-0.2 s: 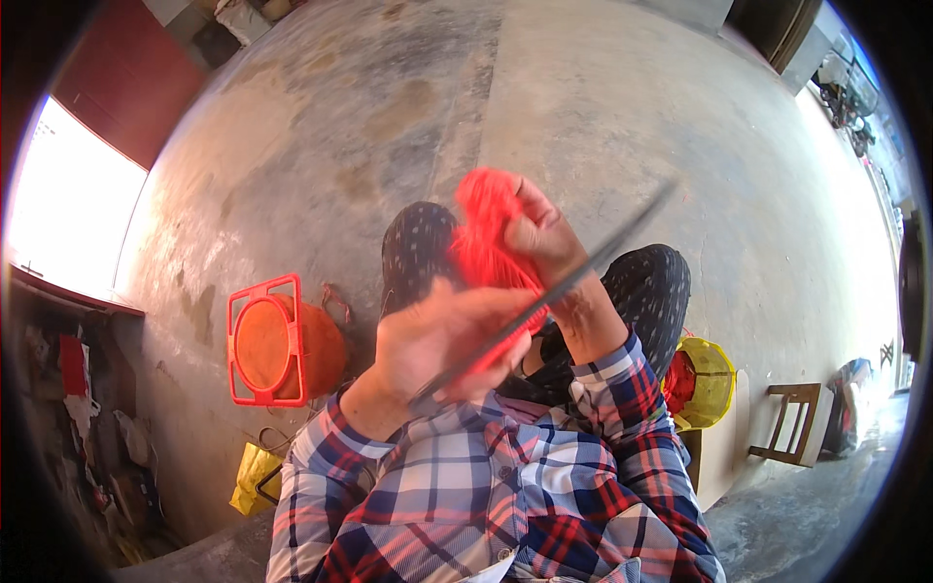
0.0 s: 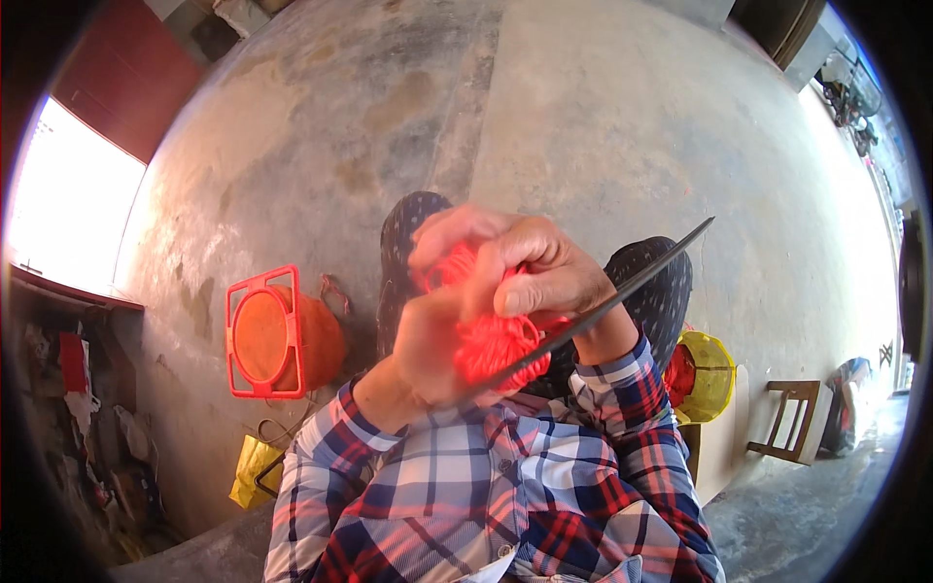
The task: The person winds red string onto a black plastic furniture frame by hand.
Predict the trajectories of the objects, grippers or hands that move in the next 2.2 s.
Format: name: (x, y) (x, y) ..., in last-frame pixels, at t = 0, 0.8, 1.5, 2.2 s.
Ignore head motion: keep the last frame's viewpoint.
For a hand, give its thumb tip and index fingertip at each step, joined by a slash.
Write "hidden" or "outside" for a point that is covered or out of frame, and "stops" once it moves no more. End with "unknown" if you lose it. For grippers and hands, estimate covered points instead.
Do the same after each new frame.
black plastic frame: (576, 324) (459, 247) (564, 298) (484, 254)
bundle of red string: (484, 313) (624, 251) (472, 291) (503, 258)
left hand: (471, 277)/(516, 274) (441, 270)/(447, 215) (466, 275)/(535, 274) (450, 283)/(463, 239)
right hand: (499, 284)/(466, 277) (654, 233)/(621, 197) (491, 258)/(467, 258) (553, 271)/(551, 218)

